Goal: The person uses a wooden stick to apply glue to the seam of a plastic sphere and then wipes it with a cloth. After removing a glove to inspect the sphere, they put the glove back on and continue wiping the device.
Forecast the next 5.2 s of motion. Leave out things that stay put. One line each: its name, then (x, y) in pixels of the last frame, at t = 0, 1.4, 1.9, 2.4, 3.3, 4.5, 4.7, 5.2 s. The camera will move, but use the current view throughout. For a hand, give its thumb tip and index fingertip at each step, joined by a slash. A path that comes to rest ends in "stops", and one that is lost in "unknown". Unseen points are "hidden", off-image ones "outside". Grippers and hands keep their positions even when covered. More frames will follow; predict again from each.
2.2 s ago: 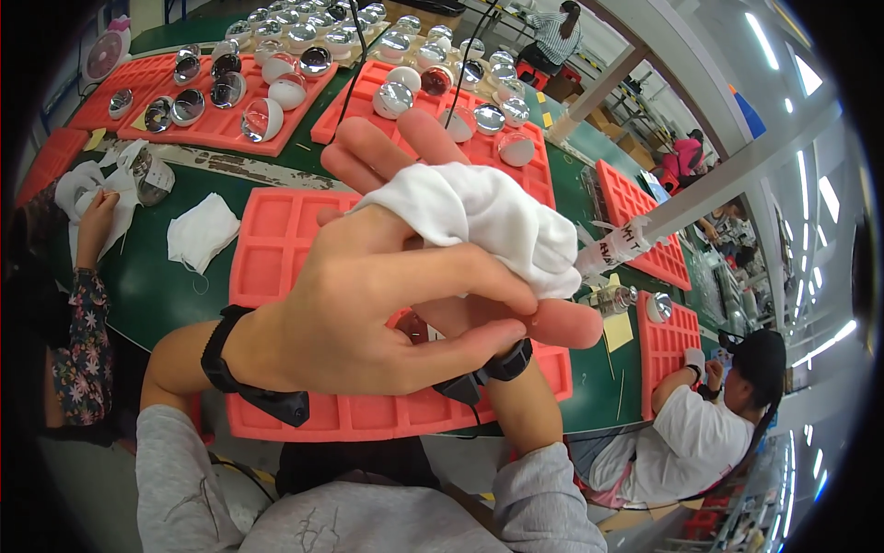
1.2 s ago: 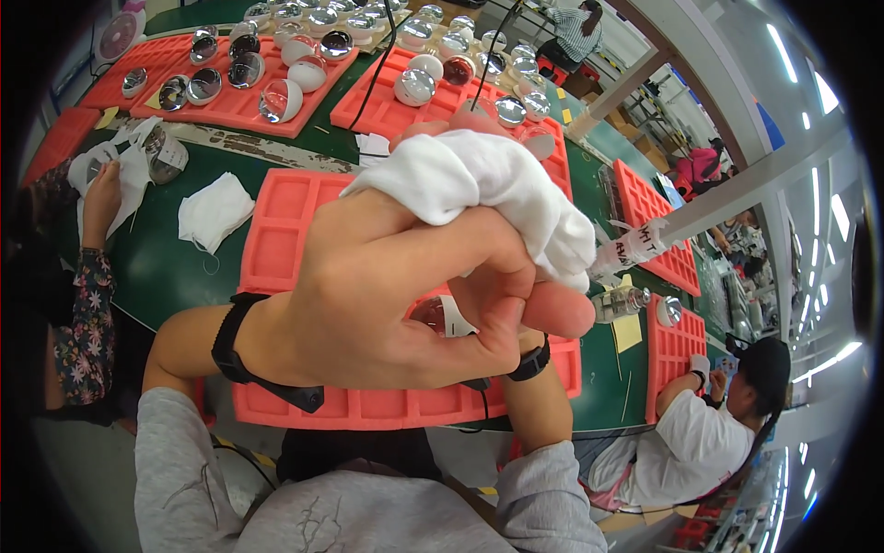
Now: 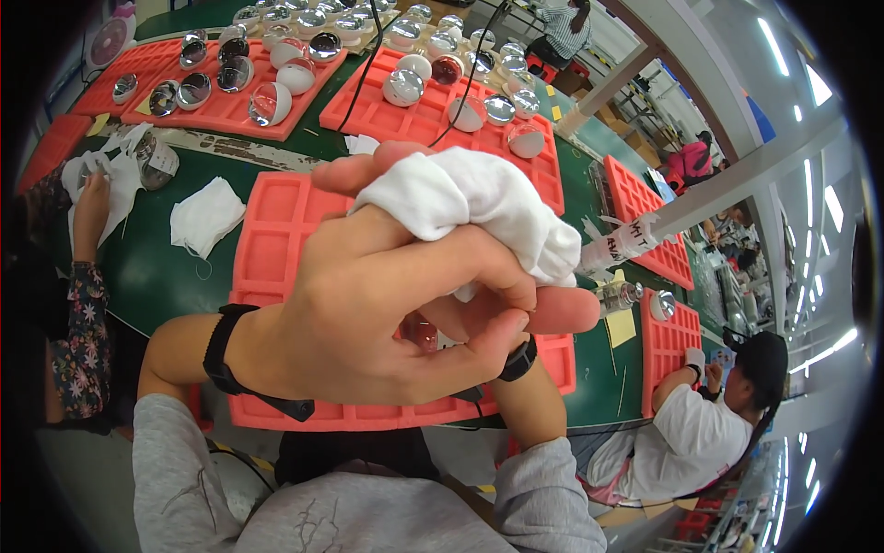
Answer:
left hand: (477, 313)/(502, 293) (475, 273)/(507, 250) (470, 270)/(501, 246) (450, 267)/(475, 241) (343, 161)/(362, 151) (507, 273)/(494, 265) (502, 270)/(495, 260) (502, 258)/(508, 239)
right hand: (533, 282)/(430, 170) (572, 288)/(399, 180) (594, 266)/(378, 176) (549, 222)/(383, 168) (602, 267)/(349, 168) (538, 222)/(504, 366) (534, 221)/(499, 366) (506, 212)/(490, 352)

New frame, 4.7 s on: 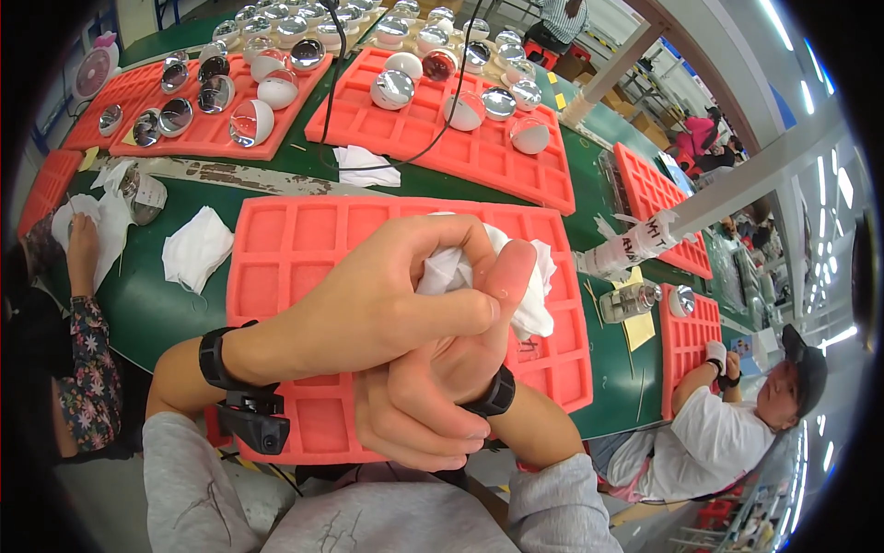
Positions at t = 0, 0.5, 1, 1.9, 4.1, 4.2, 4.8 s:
left hand: (490, 309)/(485, 290) (493, 287)/(502, 259) (500, 279)/(496, 282) (521, 265)/(495, 258) (413, 266)/(415, 255) (410, 254)/(412, 250) (440, 255)/(469, 229)
right hand: (528, 240)/(487, 420) (494, 233)/(481, 397) (529, 211)/(499, 361) (524, 214)/(484, 369) (533, 231)/(361, 303) (538, 216)/(361, 308) (506, 210)/(493, 383)

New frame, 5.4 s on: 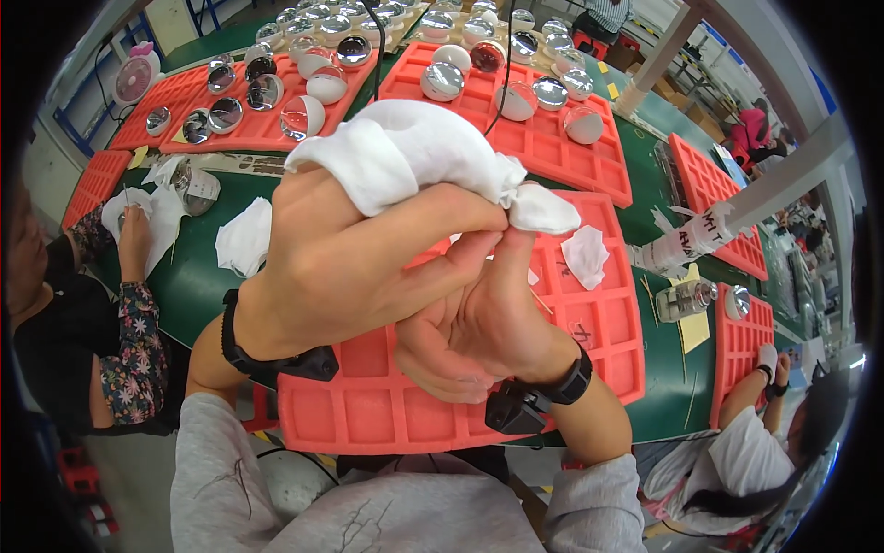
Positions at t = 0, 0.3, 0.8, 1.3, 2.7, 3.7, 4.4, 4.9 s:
left hand: (456, 223)/(480, 208) (446, 219)/(467, 204) (452, 227)/(472, 209) (463, 243)/(489, 224) (449, 219)/(456, 185) (496, 400)/(519, 392) (495, 381)/(504, 377) (503, 394)/(516, 389)
right hand: (543, 187)/(476, 372) (528, 187)/(469, 377) (527, 187)/(487, 391) (517, 187)/(492, 403) (462, 260)/(428, 354) (510, 327)/(532, 262) (518, 302)/(539, 249) (507, 319)/(524, 281)

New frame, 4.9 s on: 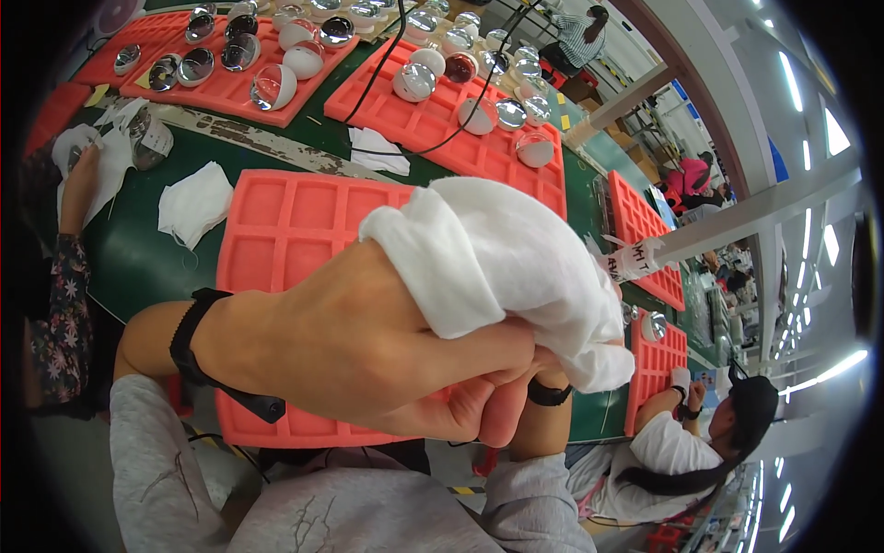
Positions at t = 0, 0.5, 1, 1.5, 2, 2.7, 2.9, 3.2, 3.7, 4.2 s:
left hand: (480, 378)/(500, 371) (470, 389)/(497, 378) (488, 382)/(507, 372) (485, 367)/(510, 363) (490, 349)/(488, 344) (485, 363)/(555, 162) (482, 153)/(537, 126) (448, 218)/(443, 207) (424, 154)/(473, 110) (427, 148)/(458, 88)
right hand: (464, 315)/(486, 281) (478, 302)/(497, 270) (510, 273)/(519, 248) (506, 278)/(525, 249) (484, 296)/(511, 267) (509, 286)/(508, 272) (464, 222)/(483, 231) (516, 229)/(534, 233) (406, 246)/(438, 265) (431, 228)/(449, 240)

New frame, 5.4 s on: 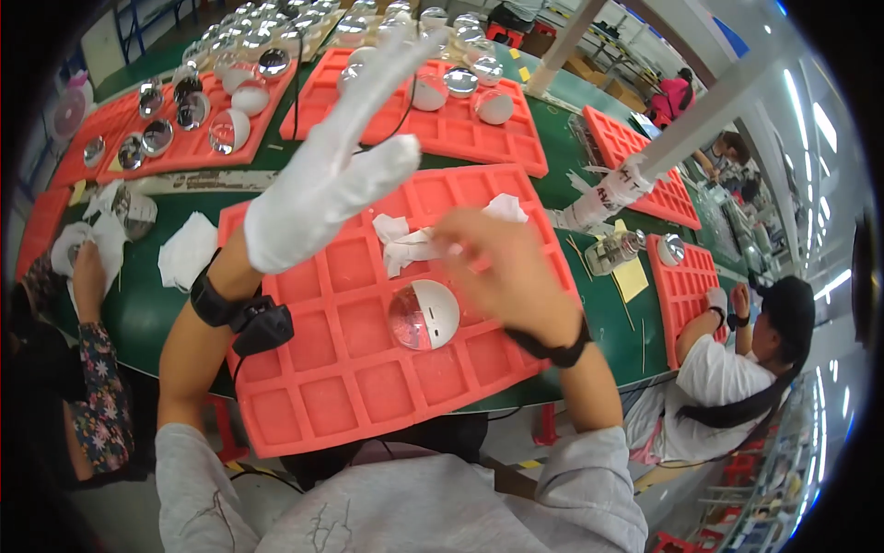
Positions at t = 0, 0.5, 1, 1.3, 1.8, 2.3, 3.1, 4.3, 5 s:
small white wiping cloth: (506, 212) (551, 233) (612, 273) (669, 242) (657, 243) (655, 251) (650, 248) (433, 292) (458, 322)
left hand: (429, 183)/(451, 108) (437, 240)/(456, 245) (418, 243)/(417, 266) (426, 253)/(421, 269) (426, 266)/(427, 277) (430, 352)/(450, 295) (429, 356)/(450, 293) (431, 352)/(443, 304) (439, 353)/(437, 299)
right hand: (433, 257)/(436, 239) (563, 231)/(556, 224) (642, 263)/(625, 258) (676, 251)/(671, 246) (647, 254)/(648, 249) (655, 248)/(658, 258) (652, 242)/(657, 258) (463, 343)/(441, 305) (476, 371)/(466, 337)

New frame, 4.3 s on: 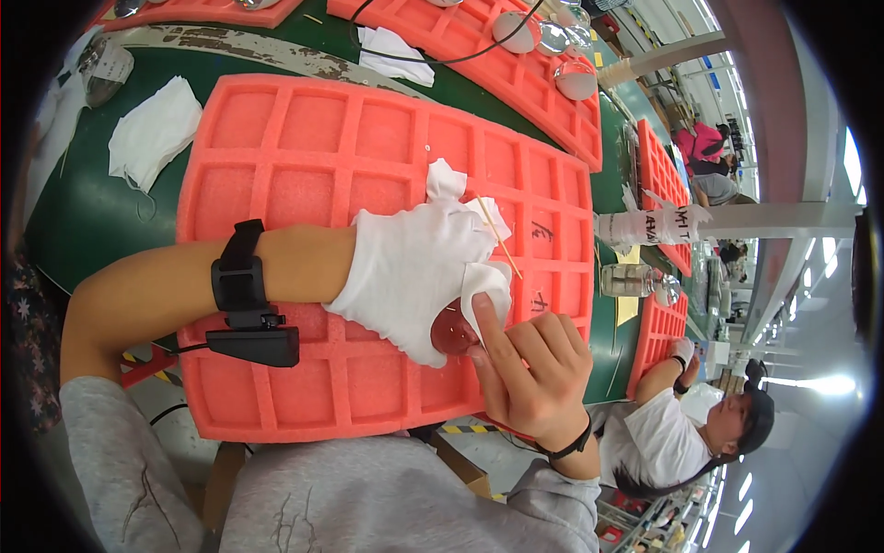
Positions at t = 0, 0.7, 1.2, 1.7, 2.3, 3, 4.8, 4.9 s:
small white wiping cloth: (486, 290) (493, 327) (493, 321) (487, 306) (467, 329) (465, 320) (553, 249) (553, 249)
left hand: (443, 346)/(474, 293) (452, 349)/(463, 282) (447, 341)/(463, 294) (453, 355)/(469, 312) (453, 343)/(464, 285) (467, 344)/(458, 304) (432, 340)/(482, 271) (431, 339)/(482, 271)
right hand: (485, 347)/(480, 301) (486, 377)/(491, 341) (469, 374)/(482, 332) (471, 365)/(484, 314) (451, 377)/(493, 299) (450, 377)/(500, 300) (562, 253)/(568, 228) (554, 244)/(560, 220)

